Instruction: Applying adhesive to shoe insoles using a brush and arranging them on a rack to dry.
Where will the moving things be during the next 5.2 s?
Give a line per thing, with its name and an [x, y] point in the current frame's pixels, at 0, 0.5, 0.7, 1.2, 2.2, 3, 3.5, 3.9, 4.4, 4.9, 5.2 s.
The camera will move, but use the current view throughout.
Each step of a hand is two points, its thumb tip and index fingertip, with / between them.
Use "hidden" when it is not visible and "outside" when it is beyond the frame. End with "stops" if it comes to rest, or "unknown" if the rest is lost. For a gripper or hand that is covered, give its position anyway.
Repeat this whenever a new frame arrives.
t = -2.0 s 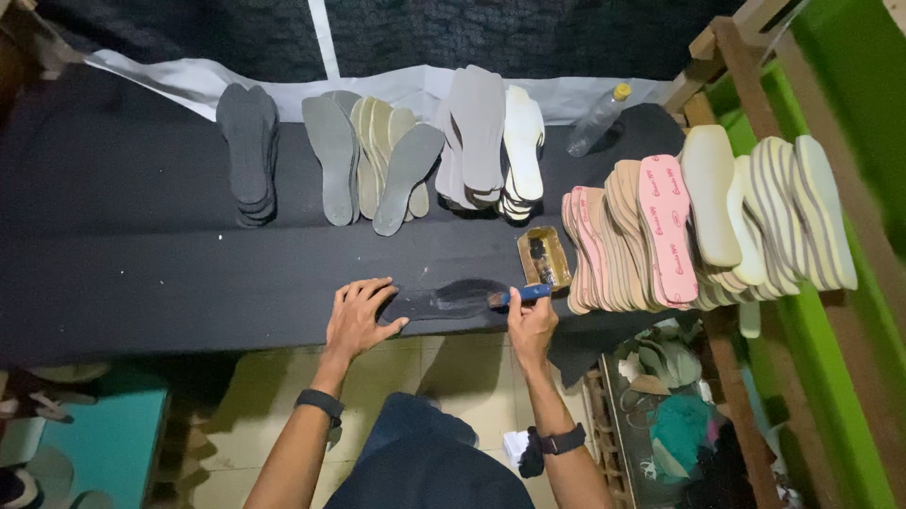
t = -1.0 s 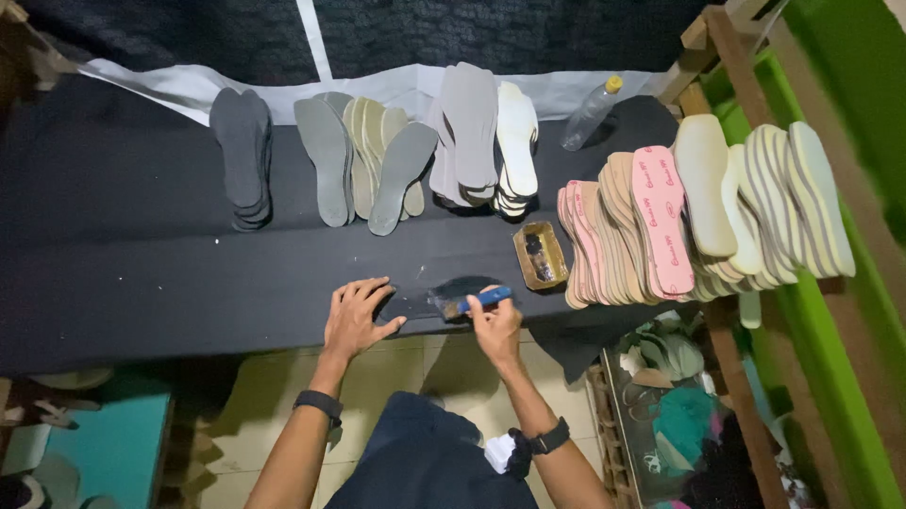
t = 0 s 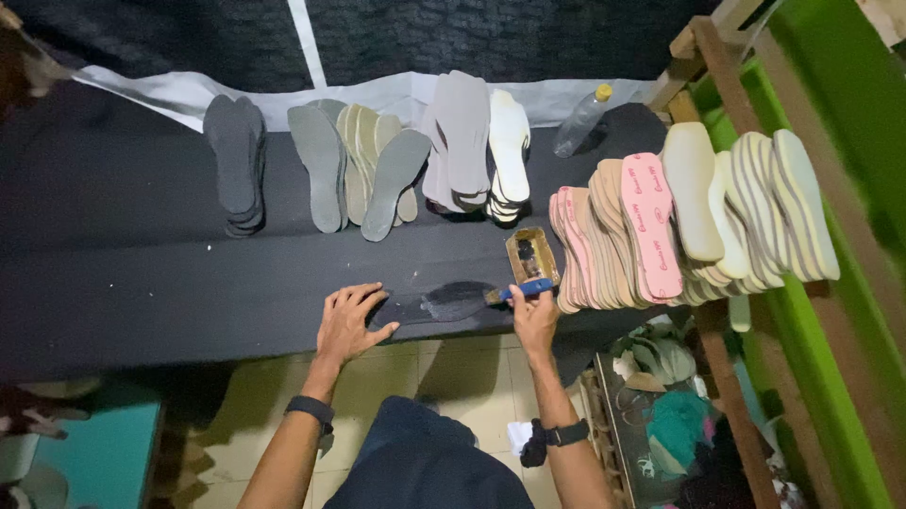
blue-handled glue brush: [520, 291] [516, 291] [507, 285] [484, 298] [551, 259] [438, 292] [405, 293] [413, 288] [437, 290] [417, 290] [445, 292]
black insole: [435, 304] [434, 306] [433, 304] [427, 306] [434, 319] [413, 308] [398, 315] [398, 311] [388, 315] stops
left hand: [397, 327]/[383, 295] [396, 327]/[383, 297] [394, 327]/[383, 297] [393, 329]/[378, 298] [392, 342]/[381, 311] [368, 320]/[333, 292] [371, 326]/[328, 295] [361, 324]/[319, 294] [352, 329]/[315, 299] stops
right hand: [513, 288]/[523, 284] [508, 287]/[518, 285] [502, 281]/[514, 279] [476, 295]/[485, 291] [542, 254]/[557, 258] [432, 289]/[442, 288] [398, 288]/[410, 282] [408, 283]/[421, 282] [429, 286]/[442, 284] [411, 285]/[425, 286] [440, 283]/[455, 287]

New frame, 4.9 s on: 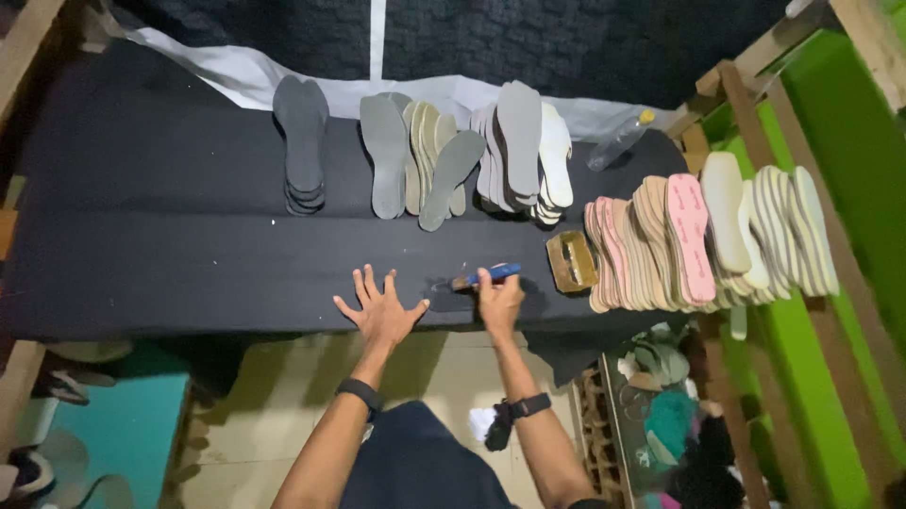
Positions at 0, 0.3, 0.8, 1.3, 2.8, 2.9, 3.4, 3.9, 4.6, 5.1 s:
blue-handled glue brush: [486, 276] [511, 280] [497, 281] [468, 286] [497, 290] [513, 293] [487, 294] [483, 301] [498, 300] [517, 298]
right hand: [482, 270]/[492, 273] [509, 271]/[520, 276] [494, 276]/[504, 279] [463, 281]/[472, 281] [494, 287]/[504, 287] [505, 287]/[516, 289] [483, 292]/[493, 296] [480, 297]/[489, 299] [495, 295]/[504, 295] [514, 291]/[523, 294]

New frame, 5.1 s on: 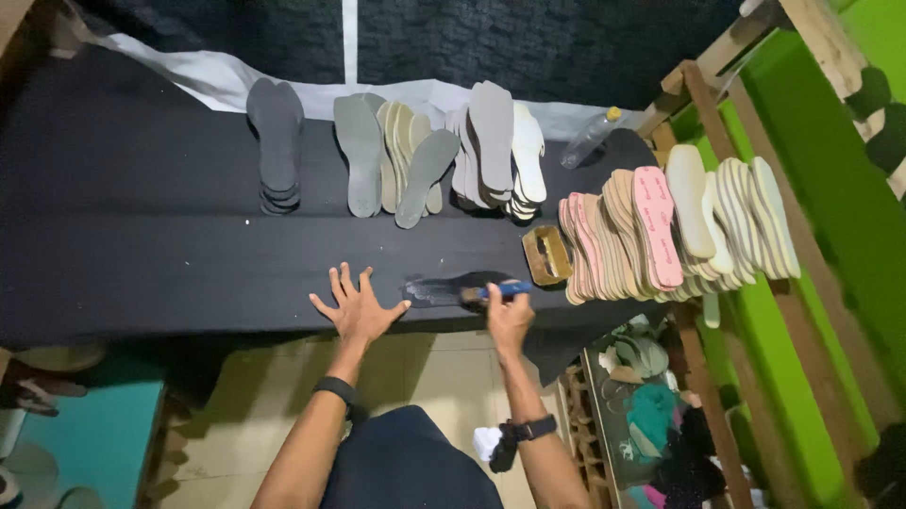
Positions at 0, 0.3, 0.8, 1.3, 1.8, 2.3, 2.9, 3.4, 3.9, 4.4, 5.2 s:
blue-handled glue brush: [497, 291] [510, 294] [595, 283] [580, 251] [592, 227] [457, 261] [435, 271] [405, 253] [415, 264] [427, 249] [422, 254]
left hand: [408, 307]/[365, 271] [408, 307]/[366, 270] [410, 307]/[369, 271] [419, 308]/[377, 272] [431, 311]/[417, 297] [463, 332]/[457, 314] [469, 328]/[456, 322] stops
right hand: [493, 284]/[503, 287] [506, 289]/[516, 292] [587, 275]/[595, 281] [578, 247]/[587, 247] [582, 225]/[587, 229] [459, 262]/[454, 251] [428, 275]/[434, 262] [399, 262]/[409, 248] [408, 273]/[416, 257] [417, 251]/[427, 243] [411, 256]/[420, 250]

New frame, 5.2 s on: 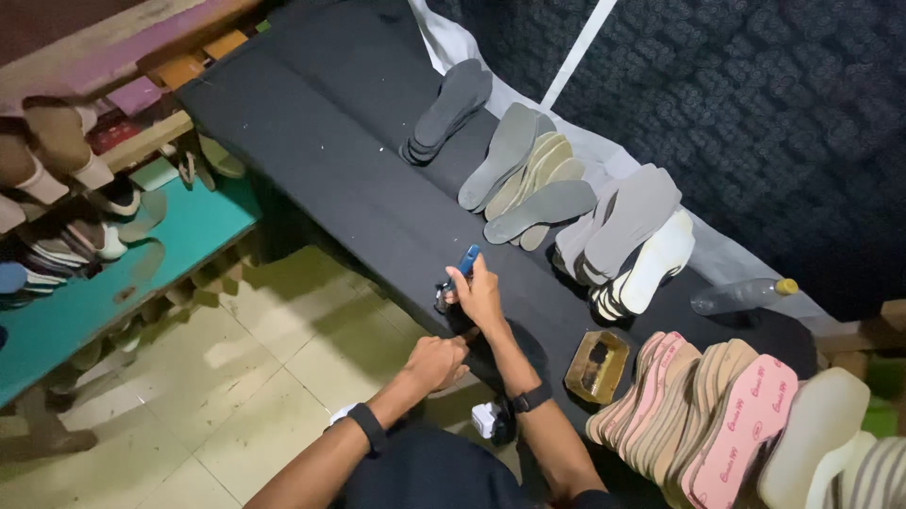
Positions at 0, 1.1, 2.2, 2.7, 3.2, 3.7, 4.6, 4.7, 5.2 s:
blue-handled glue brush: [463, 271] [477, 274] [529, 300] [477, 304] [456, 299] [513, 341] [600, 354] [598, 353] [606, 343]
black insole: [477, 329] [478, 327] [479, 314] [448, 290] [441, 276] [443, 287] [480, 313] [487, 316] [481, 305]
left hand: [464, 370]/[456, 357] [462, 370]/[455, 356] [428, 305]/[429, 293] [403, 284]/[412, 279] [389, 273]/[404, 269] [385, 279]/[399, 274] [438, 313]/[459, 278] stops
right hand: [451, 266]/[464, 267] [468, 271]/[481, 270] [534, 285]/[537, 301] [477, 285]/[480, 299] [459, 273]/[458, 285] [514, 312]/[512, 327] [613, 342]/[621, 352] [608, 339]/[616, 347] [614, 352]/[662, 367]

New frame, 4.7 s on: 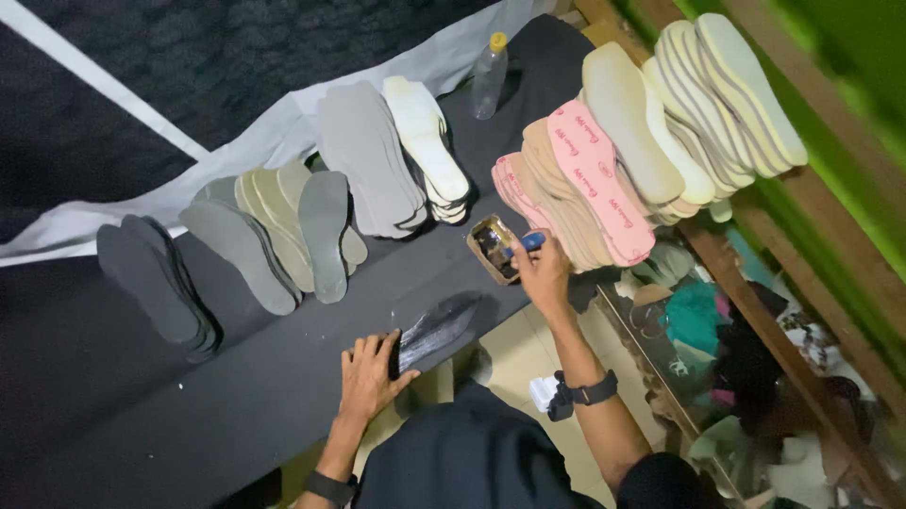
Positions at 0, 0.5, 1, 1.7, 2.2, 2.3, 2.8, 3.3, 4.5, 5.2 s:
blue-handled glue brush: [522, 246] [520, 239] [514, 265] stops
black insole: [436, 332] [427, 325] [435, 351] [566, 491] outside [788, 505] outside outside outside outside
left hand: [417, 374]/[394, 331] [413, 366]/[395, 334] [421, 389]/[398, 357] [525, 490]/[534, 455] [695, 493]/[723, 471] [717, 484]/[740, 460] [823, 425]/[846, 400] [889, 330]/outside outside/[860, 316] [886, 335]/[882, 322]
right hand: [515, 243]/[526, 239] [528, 252]/[563, 223] [463, 375]/[471, 367] [585, 494]/[586, 477] outside/[752, 500] outside/[785, 508] [808, 492]/[857, 461] [854, 389]/[900, 368] outside outside/[904, 429]

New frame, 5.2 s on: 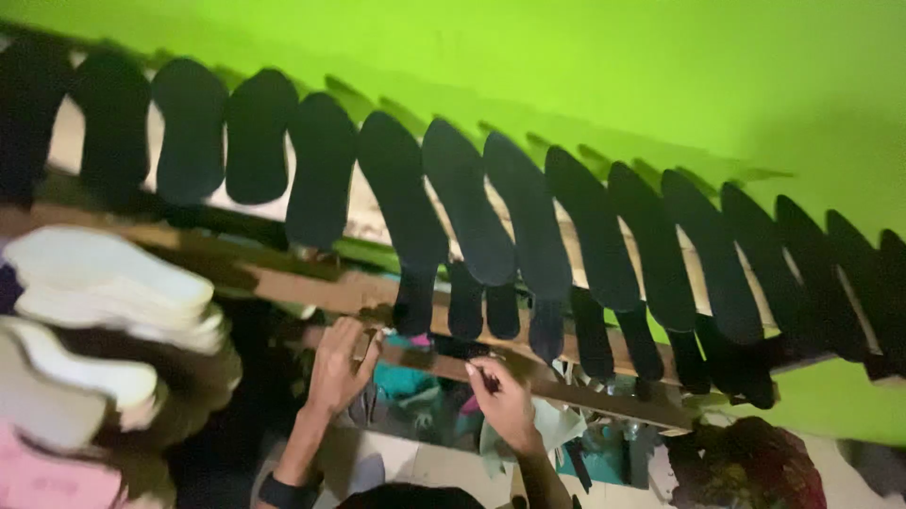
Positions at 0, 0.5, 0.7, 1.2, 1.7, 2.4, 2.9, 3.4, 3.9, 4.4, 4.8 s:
left hand: [377, 338]/[373, 328] outside outside outside unknown
right hand: [472, 374]/[474, 368] [453, 455]/[453, 448] outside outside outside unknown

